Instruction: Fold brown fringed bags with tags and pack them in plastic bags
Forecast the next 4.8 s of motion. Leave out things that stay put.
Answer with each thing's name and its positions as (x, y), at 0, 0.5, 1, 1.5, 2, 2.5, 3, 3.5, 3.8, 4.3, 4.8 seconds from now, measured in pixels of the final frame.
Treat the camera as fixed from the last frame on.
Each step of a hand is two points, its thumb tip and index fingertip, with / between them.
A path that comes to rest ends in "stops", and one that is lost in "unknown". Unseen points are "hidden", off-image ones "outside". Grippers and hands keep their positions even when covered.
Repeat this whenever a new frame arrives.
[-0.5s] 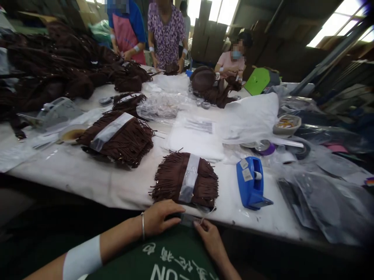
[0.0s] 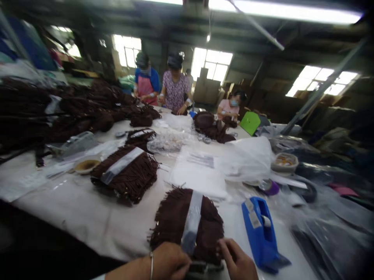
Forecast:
brown fringed bag: (189, 223) (190, 220) (192, 217) (186, 210) (188, 213) (190, 205) (190, 206) (190, 206) (190, 207) (190, 205) (191, 199)
right hand: (219, 242)/(214, 245) (220, 235)/(218, 236) (189, 227)/(190, 208) (199, 207)/(201, 191) (211, 198)/(208, 195) (204, 197)/(200, 191) (205, 206)/(203, 201) (211, 212)/(207, 206) (206, 206)/(209, 204) (208, 194)/(207, 190) (200, 197)/(202, 182)

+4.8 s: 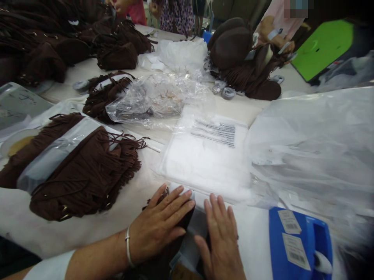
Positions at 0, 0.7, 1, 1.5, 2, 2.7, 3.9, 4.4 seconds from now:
brown fringed bag: (186, 245) (186, 258) outside (180, 279) outside outside outside outside
translucent plastic bag: (209, 152) (209, 152) (209, 152) (209, 152) (209, 152) (208, 153) (213, 152) (216, 145)
left hand: (178, 217)/(188, 197) (186, 202)/(189, 194) (176, 208)/(183, 194) (197, 182)/(201, 174) (193, 175)/(195, 167) (200, 174)/(198, 175) (216, 177)/(216, 169) (226, 173)/(211, 170)
right hand: (204, 228)/(212, 202) (223, 213)/(221, 204) (212, 246)/(225, 217) outside/(190, 255) (196, 261)/(199, 239) (194, 268)/(192, 242) (227, 173)/(222, 177) (239, 181)/(238, 185)

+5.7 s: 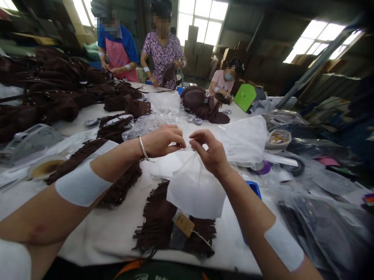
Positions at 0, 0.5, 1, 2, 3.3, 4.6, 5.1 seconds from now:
brown fringed bag: (174, 224) (174, 224) (174, 224) (174, 224) (172, 222) (149, 238) (147, 196)
translucent plastic bag: (196, 185) (198, 204) (186, 156) (192, 166) (174, 208) (186, 226) (165, 179)
left hand: (185, 147)/(187, 148) (177, 164)/(184, 161) (150, 176)/(155, 169) (182, 179)/(181, 181) (139, 228)/(145, 220) (116, 208)/(117, 221) (172, 113)/(172, 126)
right hand: (192, 143)/(191, 138) (188, 179)/(190, 157) (223, 184)/(225, 176) (205, 195)/(201, 191) (215, 232)/(209, 228) (257, 222)/(247, 199) (194, 259)/(182, 247)

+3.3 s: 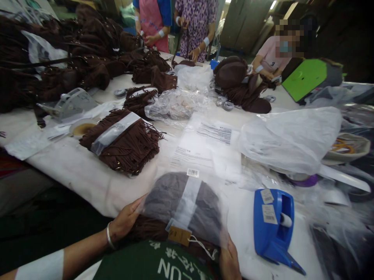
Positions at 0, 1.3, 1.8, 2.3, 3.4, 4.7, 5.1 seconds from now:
brown fringed bag: (181, 212) (152, 261) (159, 203) (193, 204) hidden (206, 226) (196, 206)
translucent plastic bag: (185, 194) (200, 231) (183, 173) (190, 213) hidden (199, 202) (195, 201)
left hand: (149, 205)/(156, 197) (125, 189)/(126, 200) (212, 74)/(205, 99) (210, 235)/(220, 228) unknown
right hand: (225, 231)/(217, 223) (304, 263)/(288, 221) outside/(191, 253) outside/(176, 268) (264, 168)/(257, 163) unknown

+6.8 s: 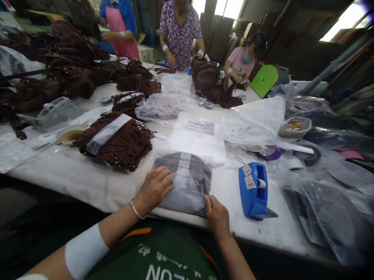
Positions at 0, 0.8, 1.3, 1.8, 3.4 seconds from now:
left hand: (170, 185)/(170, 178) (184, 188)/(178, 187) (183, 188)/(178, 188) (181, 188)/(176, 188) (156, 182)/(154, 184)
right hand: (207, 198)/(206, 206) (278, 212)/(269, 209) (280, 211)/(284, 202) (244, 213)/(255, 195) (164, 165)/(172, 169)

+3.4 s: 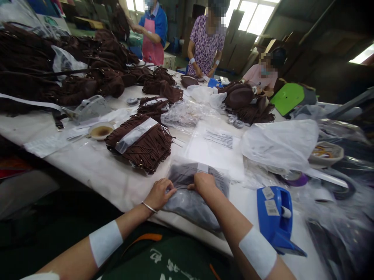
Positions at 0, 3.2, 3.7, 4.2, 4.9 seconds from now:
brown fringed bag: (140, 142) (140, 142) (143, 144) (147, 149) (193, 165)
left hand: (175, 189)/(173, 190) (296, 226)/(317, 233) (112, 138)/(108, 132) (110, 130)/(112, 136) (166, 166)/(161, 157)

